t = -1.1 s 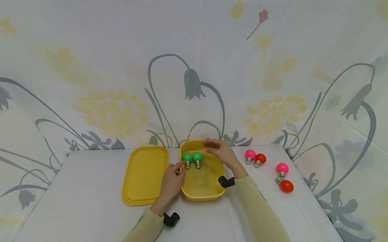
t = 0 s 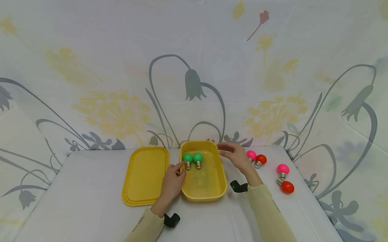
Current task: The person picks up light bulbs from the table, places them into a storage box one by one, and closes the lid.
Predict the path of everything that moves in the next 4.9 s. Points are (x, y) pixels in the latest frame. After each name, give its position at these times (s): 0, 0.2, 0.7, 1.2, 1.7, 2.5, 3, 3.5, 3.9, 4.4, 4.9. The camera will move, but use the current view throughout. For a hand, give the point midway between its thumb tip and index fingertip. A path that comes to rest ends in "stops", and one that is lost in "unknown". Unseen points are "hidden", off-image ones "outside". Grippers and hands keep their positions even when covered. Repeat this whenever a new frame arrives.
right hand: (220, 148) (223, 148) (234, 150) (248, 155) (259, 160) (282, 171) (290, 178) (287, 183) (285, 185) (284, 187) (281, 185)

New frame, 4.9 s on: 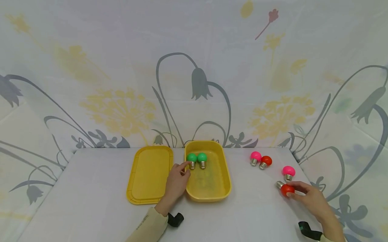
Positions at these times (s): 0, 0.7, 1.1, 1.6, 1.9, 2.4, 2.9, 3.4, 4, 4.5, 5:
red light bulb: (286, 190) (274, 185) (271, 181) (266, 179) (260, 179) (256, 179) (252, 176) (246, 172) (238, 164) (233, 162) (224, 156)
right hand: (287, 187) (274, 184) (271, 181) (266, 178) (262, 178) (257, 178) (254, 176) (248, 172) (239, 165) (234, 162) (225, 156)

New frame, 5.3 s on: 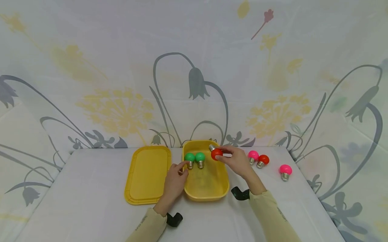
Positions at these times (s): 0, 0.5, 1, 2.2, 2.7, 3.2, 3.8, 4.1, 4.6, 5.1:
red light bulb: (216, 153) (211, 152) (208, 150) (207, 154) (207, 154) (208, 152) (208, 155) (208, 157) stops
right hand: (218, 153) (213, 150) (211, 149) (206, 150) (206, 149) (206, 149) (208, 153) stops

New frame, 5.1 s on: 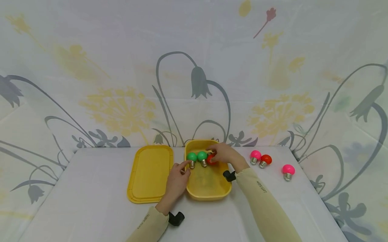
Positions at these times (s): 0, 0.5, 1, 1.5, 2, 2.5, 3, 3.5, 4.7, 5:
right hand: (210, 155) (210, 152) (212, 151) (213, 150) (216, 151) (219, 153) (227, 154) (242, 156) (284, 158) (289, 161)

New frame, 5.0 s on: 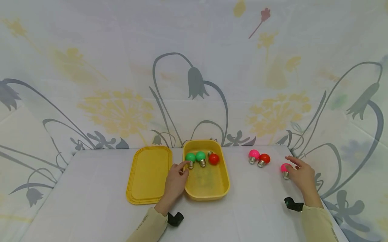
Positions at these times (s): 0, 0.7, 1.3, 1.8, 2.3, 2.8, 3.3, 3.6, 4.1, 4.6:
pink light bulb: (286, 170) (285, 171) (285, 171) (285, 171) (284, 172) (284, 169) (280, 168) (277, 168) (273, 166) (261, 164)
right hand: (287, 161) (286, 167) (286, 167) (285, 167) (285, 167) (286, 165) (281, 163) (277, 163) (273, 161) (260, 160)

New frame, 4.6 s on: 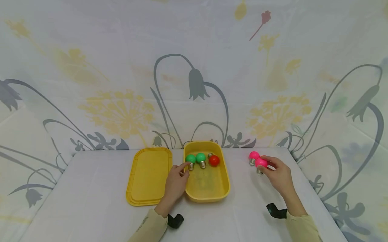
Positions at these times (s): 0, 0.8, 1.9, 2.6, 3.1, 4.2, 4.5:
pink light bulb: (261, 165) (241, 164) (226, 162) (220, 162) (215, 161) (206, 158) (204, 158)
right hand: (260, 161) (240, 161) (225, 160) (219, 158) (214, 157) (205, 154) (204, 154)

